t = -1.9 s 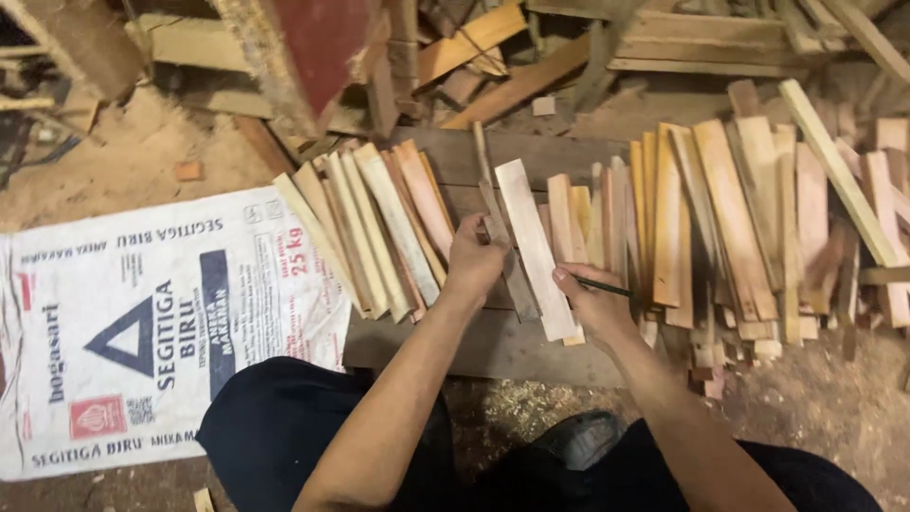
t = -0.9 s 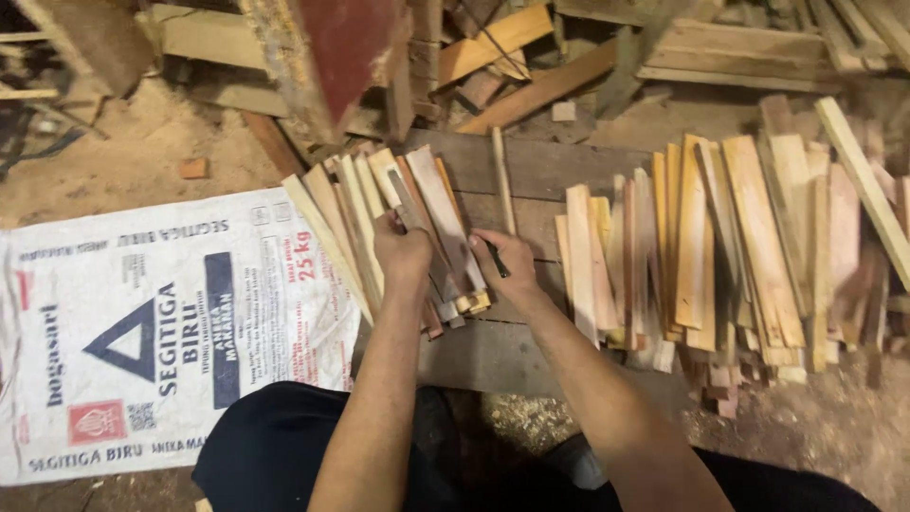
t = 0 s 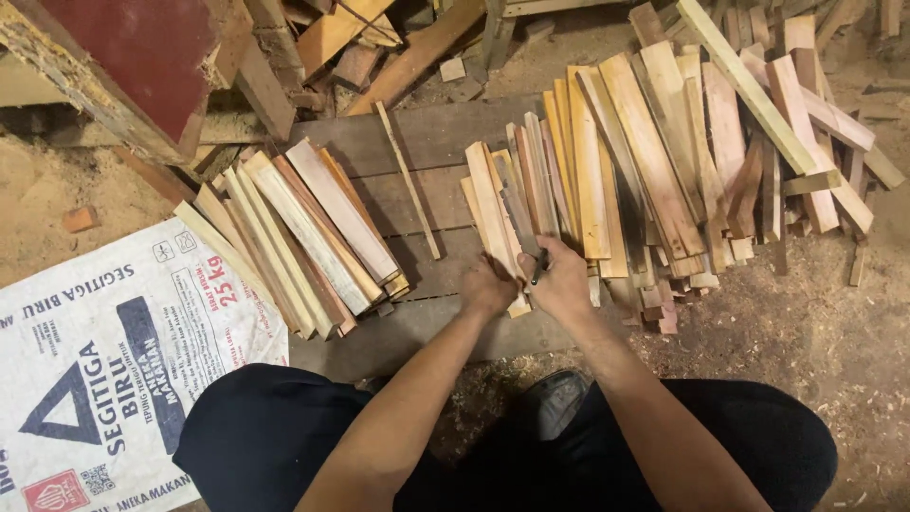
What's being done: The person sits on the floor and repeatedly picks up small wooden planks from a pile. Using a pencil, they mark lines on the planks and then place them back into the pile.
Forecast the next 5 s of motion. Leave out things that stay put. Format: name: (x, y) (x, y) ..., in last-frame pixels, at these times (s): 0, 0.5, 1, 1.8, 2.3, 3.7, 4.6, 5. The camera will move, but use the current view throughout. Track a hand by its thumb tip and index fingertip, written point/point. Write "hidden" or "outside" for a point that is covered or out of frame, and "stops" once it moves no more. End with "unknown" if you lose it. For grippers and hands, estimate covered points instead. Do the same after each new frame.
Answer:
dark green pencil: (539, 267) (505, 266) (478, 257) (456, 240) (477, 254) hidden (583, 197) (571, 187)
flat grey notched template strip: (518, 210) (491, 220) (460, 210) hidden hidden (460, 212) (517, 158) (516, 151)
light cream wooden plank: (495, 225) (426, 191) (372, 194) (380, 174) (416, 165) (361, 176) (496, 253) (499, 247)
thin wooden slat with brown end block: (407, 179) (407, 179) (407, 179) (417, 168) (443, 148) (434, 242) stops
left hand: (523, 279)/(504, 285) (467, 260)/(451, 242) (407, 240)/(392, 226) (402, 226)/(395, 199) (436, 237)/(427, 207) (414, 236)/(396, 209) (503, 297)/(502, 266) (503, 291)/(503, 263)
right hand: (522, 261)/(537, 244) (493, 262)/(506, 249) (462, 249)/(477, 239) (460, 250)/(455, 227) (477, 244)/(482, 223) (482, 260)/(487, 235) (514, 201)/(530, 191) (520, 198)/(532, 189)

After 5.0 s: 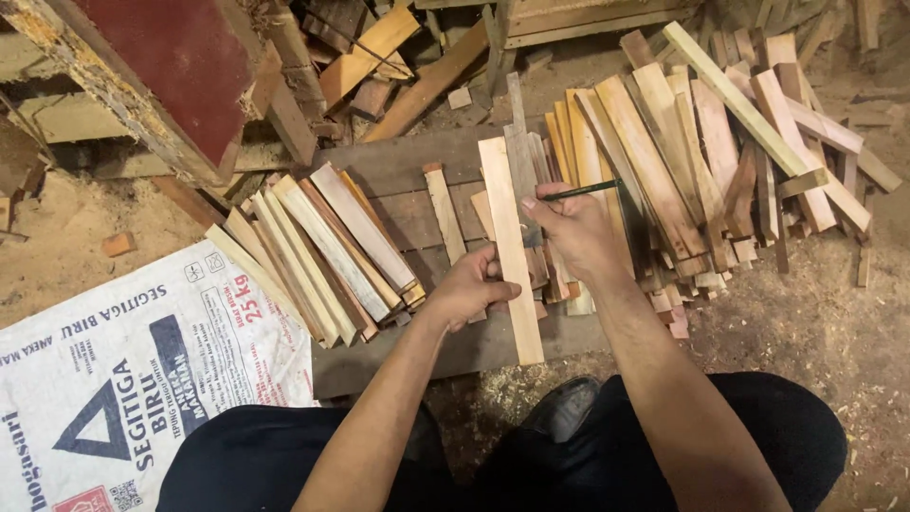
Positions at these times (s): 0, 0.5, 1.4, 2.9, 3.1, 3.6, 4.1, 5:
dark green pencil: (576, 191) (567, 184) (563, 187) (551, 227) (549, 230) (559, 265) (544, 264) (559, 264)
flat grey notched template strip: (523, 159) (505, 156) (494, 176) (491, 230) (489, 228) (478, 216) (480, 221) (500, 243)
light cream wooden plank: (510, 250) (499, 241) (474, 229) (444, 218) (443, 218) (454, 228) stops
left hand: (516, 292)/(514, 266) (509, 282)/(506, 257) (498, 261)/(484, 236) (475, 238)/(455, 226) (479, 239)/(457, 225) (495, 249)/(473, 235) (496, 253)/(477, 234) (488, 251)/(467, 233)
right hand: (528, 203)/(539, 194) (513, 200)/(522, 192) (514, 210)/(523, 198) (520, 258)/(522, 240) (519, 259)/(521, 240) (499, 235)/(490, 228) (494, 238)/(480, 235) (517, 264)/(512, 256)

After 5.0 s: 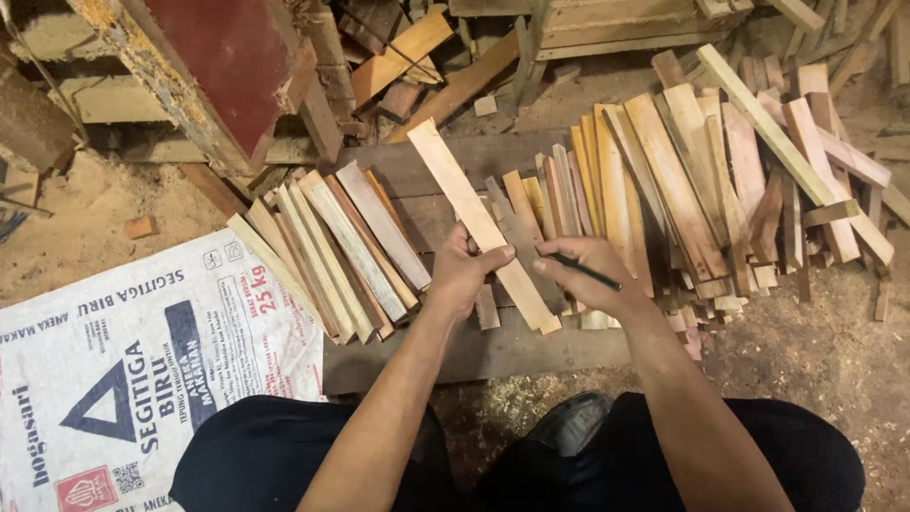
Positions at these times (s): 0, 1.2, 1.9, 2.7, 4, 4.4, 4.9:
dark green pencil: (583, 270) (616, 226) (632, 217) (561, 267) (540, 278) (529, 286) (527, 288)
flat grey notched template strip: (525, 245) (563, 190) (585, 183) (550, 226) (521, 228) (502, 244) (502, 245)
light cream wooden plank: (481, 225) (536, 258) (528, 245) (495, 228) (523, 254) (535, 252) (541, 252)
left hand: (511, 251)/(490, 232) (553, 301)/(547, 269) (552, 283)/(540, 254) (502, 227)/(503, 234) (521, 268)/(512, 230) (532, 252)/(525, 225) (531, 258)/(522, 227)
right hand: (540, 266)/(536, 258) (567, 204)/(573, 195) (577, 194)/(584, 187) (572, 239)/(553, 213) (522, 255)/(540, 227) (515, 262)/(525, 239) (516, 258)/(520, 242)

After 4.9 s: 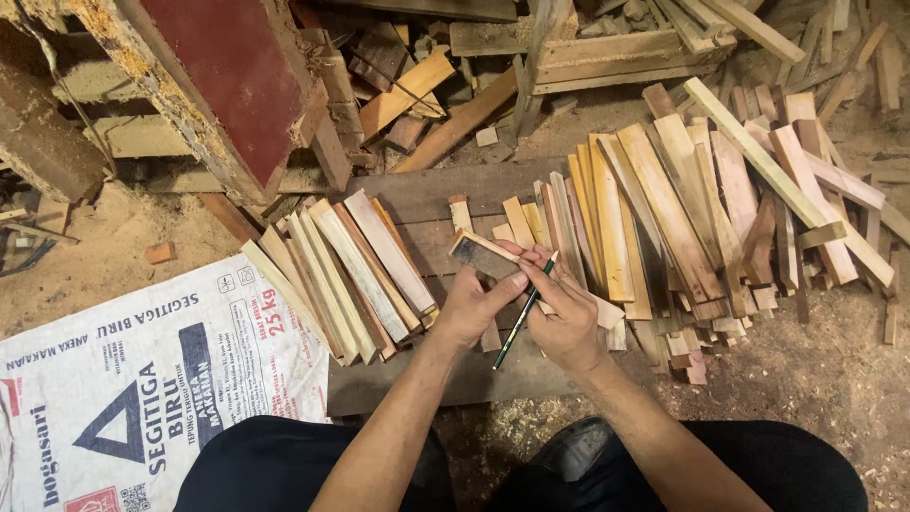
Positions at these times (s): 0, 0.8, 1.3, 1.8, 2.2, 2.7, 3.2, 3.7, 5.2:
dark green pencil: (525, 310) (530, 312) (608, 298) (603, 297) (613, 297) (607, 294) (630, 295) (656, 312) (578, 331)
flat grey notched template strip: (500, 269) (498, 267) (519, 287) (521, 288) (514, 284) (498, 275) (501, 279) (483, 266) (529, 244)
light cream wooden plank: (537, 276) (543, 280) (550, 294) (548, 294) (541, 283) (519, 271) (518, 275) (501, 261) (446, 232)
left hand: (528, 281)/(520, 252) (524, 272)/(520, 247) (534, 318)/(527, 309) (547, 311)/(541, 304) (534, 293)/(530, 285) (510, 272)/(509, 249) (509, 277)/(509, 250) (478, 259)/(481, 239) (517, 278)/(511, 257)
right hand: (514, 282)/(517, 266) (509, 286)/(519, 259) (545, 263)/(526, 256) (540, 265)/(525, 258) (543, 266)/(527, 264) (541, 269)/(530, 276) (558, 274)/(547, 295) (577, 278)/(560, 280) (548, 284)/(557, 260)

